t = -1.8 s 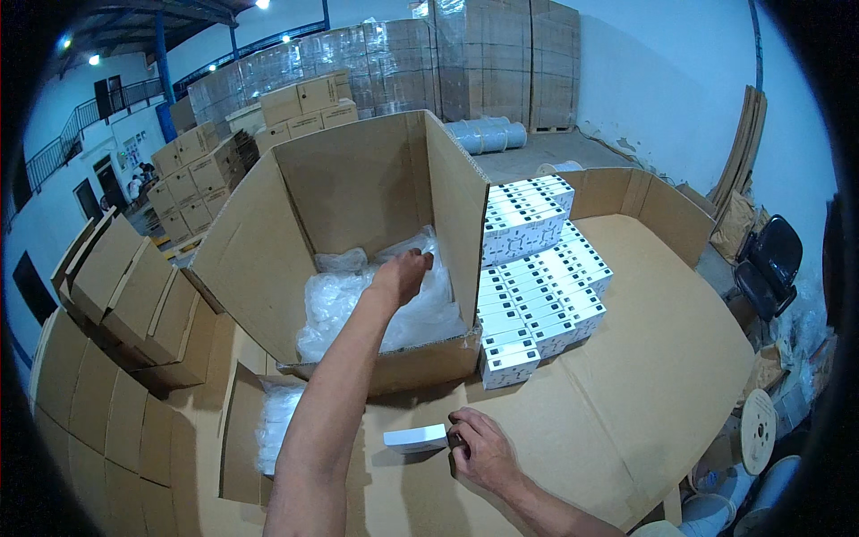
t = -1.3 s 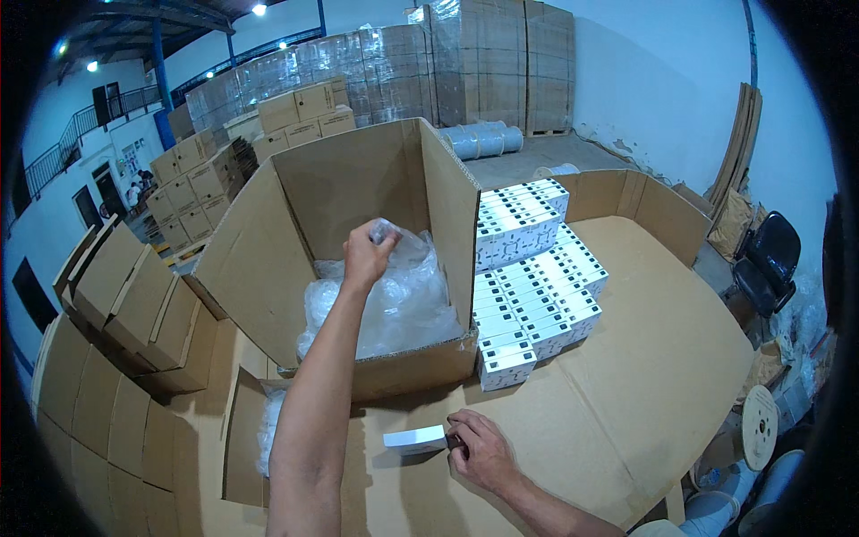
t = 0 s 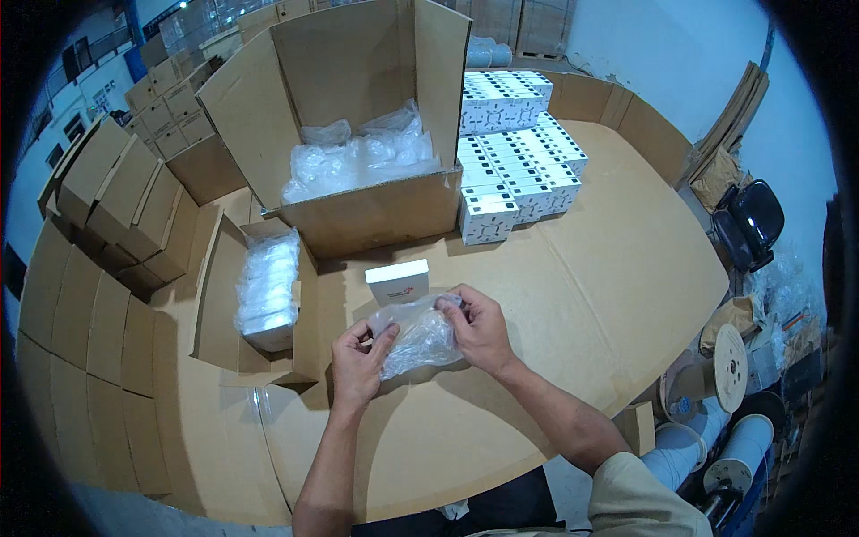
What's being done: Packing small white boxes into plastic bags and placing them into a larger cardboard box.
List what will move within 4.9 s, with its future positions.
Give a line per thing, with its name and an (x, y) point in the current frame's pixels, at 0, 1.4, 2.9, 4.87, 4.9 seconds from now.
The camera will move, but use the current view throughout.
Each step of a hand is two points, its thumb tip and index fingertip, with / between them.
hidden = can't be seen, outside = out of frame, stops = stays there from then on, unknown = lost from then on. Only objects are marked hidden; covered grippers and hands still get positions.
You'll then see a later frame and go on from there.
clear plastic bag: (417, 337) (410, 342) (420, 334) (425, 366) (425, 366)
left hand: (395, 329)/(393, 331) (363, 317)/(374, 326) (371, 327)/(382, 335) (427, 352)/(399, 331) (428, 354)/(400, 330)
right hand: (439, 301)/(440, 309) (446, 294)/(447, 304) (463, 289)/(453, 300) (432, 347)/(432, 333) (431, 348)/(430, 334)

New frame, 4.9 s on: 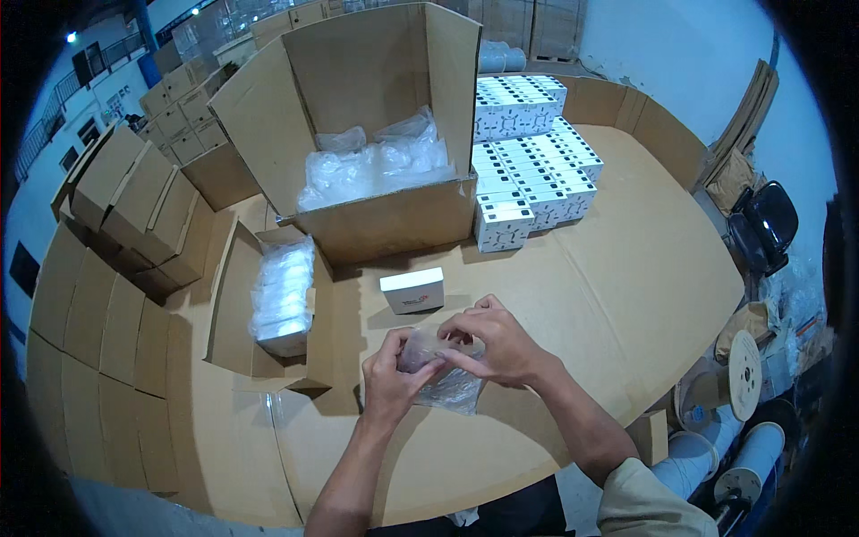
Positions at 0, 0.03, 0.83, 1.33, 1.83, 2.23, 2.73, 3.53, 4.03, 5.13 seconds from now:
small white box with logo: (413, 291) (413, 291) (413, 291) (413, 291) (424, 287) (453, 251) (430, 277) (422, 303) (421, 314) (410, 339)
clear plastic bag: (440, 373) (441, 373) (429, 347) (411, 342) (411, 341) (419, 343) (421, 347) (421, 350) (421, 350) (412, 342)
left hand: (443, 360)/(415, 338) (444, 361)/(416, 337) (439, 358)/(408, 328) (421, 347)/(388, 325) (421, 346)/(391, 324) (428, 351)/(400, 325) (429, 351)/(398, 326) (428, 354)/(398, 326) (405, 330)/(397, 328) (375, 320)/(387, 320)
right hand: (447, 355)/(448, 341) (447, 356)/(446, 342) (440, 299)/(439, 302) (454, 293)/(445, 262) (452, 294)/(444, 269) (476, 270)/(489, 251) (464, 286)/(477, 272) (456, 299)/(465, 281) (451, 304)/(457, 286) (430, 312)/(421, 301)

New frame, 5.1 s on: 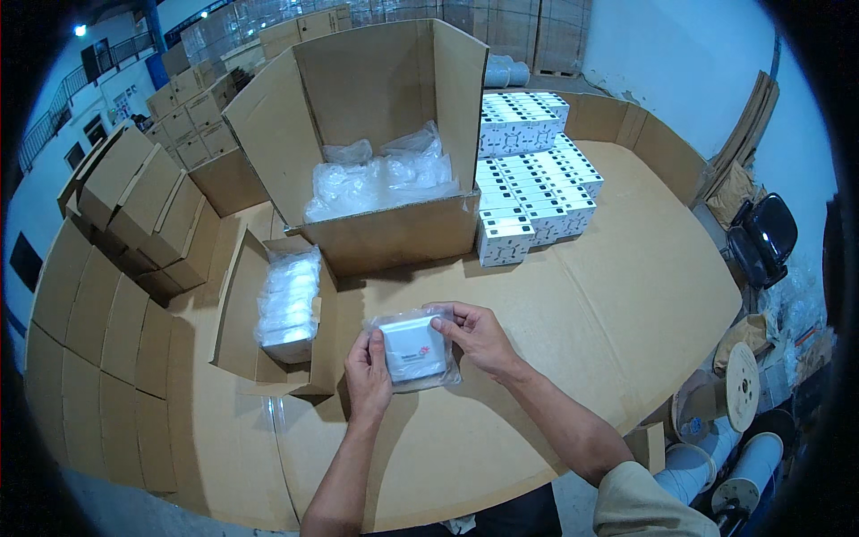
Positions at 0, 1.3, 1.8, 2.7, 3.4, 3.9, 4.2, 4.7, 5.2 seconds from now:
small white box with logo: (412, 349) (421, 345) (423, 345) (422, 343) (424, 342) (429, 341) (423, 342) stops
clear plastic bag: (413, 352) (419, 342) (420, 343) (416, 337) (421, 340) (427, 341) (422, 342) (418, 341) (418, 335)
left hand: (377, 330)/(389, 330) (412, 349)/(408, 332) (401, 341)/(402, 342) (402, 335)/(380, 321) (402, 348)/(377, 337) (418, 352)/(415, 335) (415, 350)/(402, 328) (417, 346)/(406, 330) (420, 400)/(379, 360)
right hand: (432, 323)/(422, 312) (437, 343)/(427, 328) (444, 333)/(453, 337) (448, 347)/(432, 333) (441, 342)/(435, 323) (443, 343)/(435, 324) (441, 344)/(433, 323) (439, 342)/(426, 320) (447, 335)/(442, 319)

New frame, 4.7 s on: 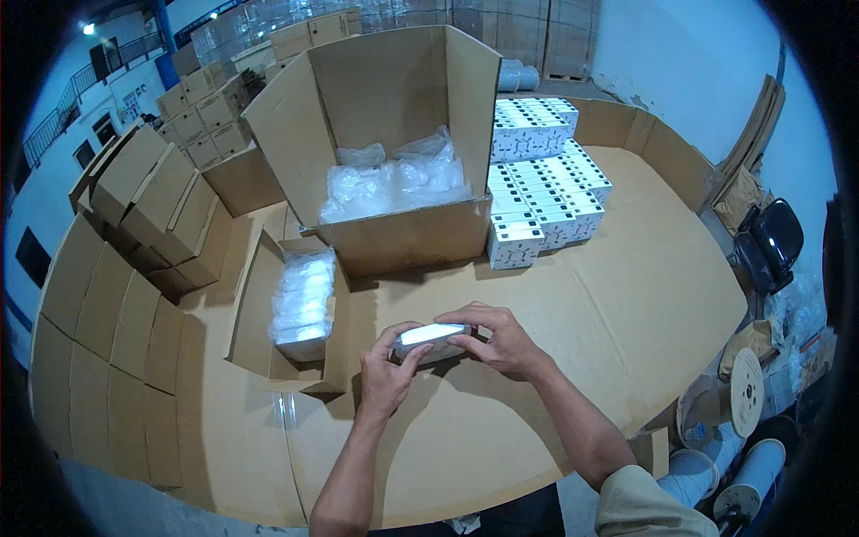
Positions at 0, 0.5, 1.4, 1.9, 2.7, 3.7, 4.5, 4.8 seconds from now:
small white box with logo: (432, 341) (435, 336) (291, 341) (296, 348) (299, 355) stops
clear plastic bag: (431, 341) (431, 336) (287, 339) (295, 347) (299, 354) stops
small white box with logo: (517, 251) (517, 251) (517, 251) (517, 251) (517, 251) (517, 251) (519, 271) (482, 289)
left hand: (429, 346)/(418, 330) (430, 400)/(392, 359) (407, 479)/(378, 445) (406, 478)/(379, 446) (412, 466)/(388, 429) (431, 338)/(421, 304) (431, 342)/(421, 308) (422, 336)/(413, 308)
right hand: (451, 342)/(439, 321) (459, 336)/(454, 320) (339, 336)/(324, 319) (333, 352)/(317, 340) (361, 367)/(335, 324) (529, 276)/(537, 229) (534, 282)/(534, 261) (498, 300)/(498, 281)

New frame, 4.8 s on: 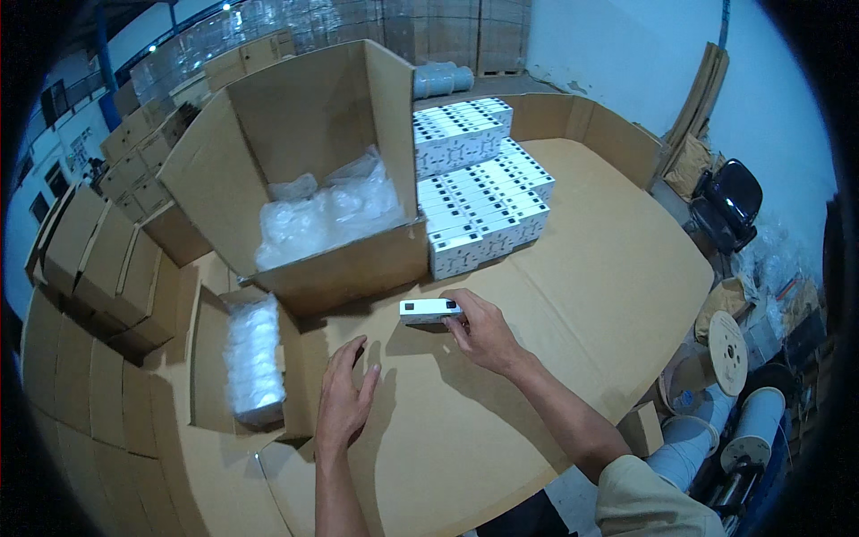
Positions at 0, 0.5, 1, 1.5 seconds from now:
small white box with logo: (429, 311) (379, 354) (372, 320) (381, 339)
left hand: (377, 369)/(364, 342) (338, 350)/(351, 352) (360, 349)/(335, 318) (364, 361)/(356, 340)
right hand: (448, 320)/(446, 301) (400, 360)/(391, 340) (408, 339)/(409, 325) (416, 345)/(413, 323)

